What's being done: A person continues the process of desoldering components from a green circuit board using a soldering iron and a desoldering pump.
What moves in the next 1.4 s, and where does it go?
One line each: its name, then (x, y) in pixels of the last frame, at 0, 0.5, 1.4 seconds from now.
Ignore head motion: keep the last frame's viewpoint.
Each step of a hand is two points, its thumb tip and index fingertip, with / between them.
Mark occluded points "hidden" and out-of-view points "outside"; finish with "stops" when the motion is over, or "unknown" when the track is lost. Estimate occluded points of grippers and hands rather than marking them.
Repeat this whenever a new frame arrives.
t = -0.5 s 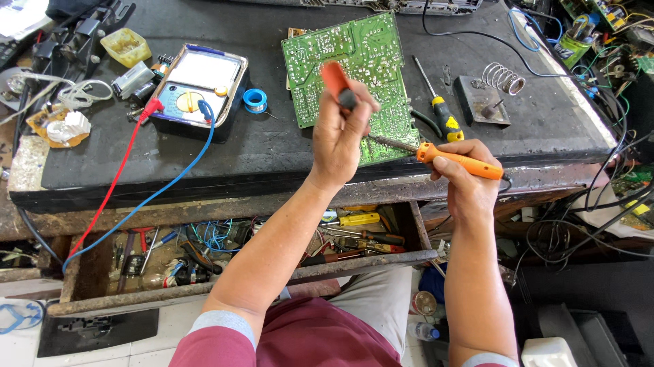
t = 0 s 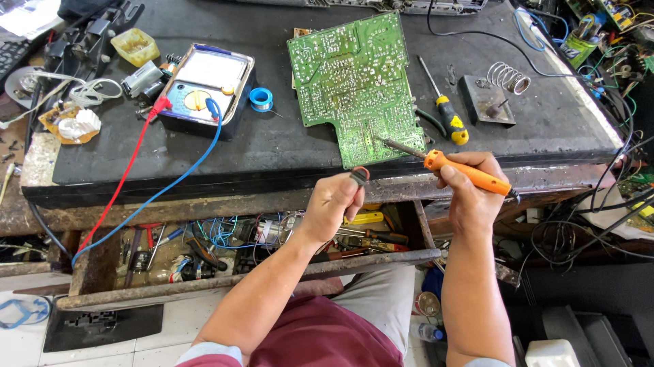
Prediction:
orange and black desoldering pump: (357, 178) (333, 143) (331, 104)
left hand: (353, 182)/(359, 211) (352, 155)/(356, 148) (350, 107)/(348, 93)

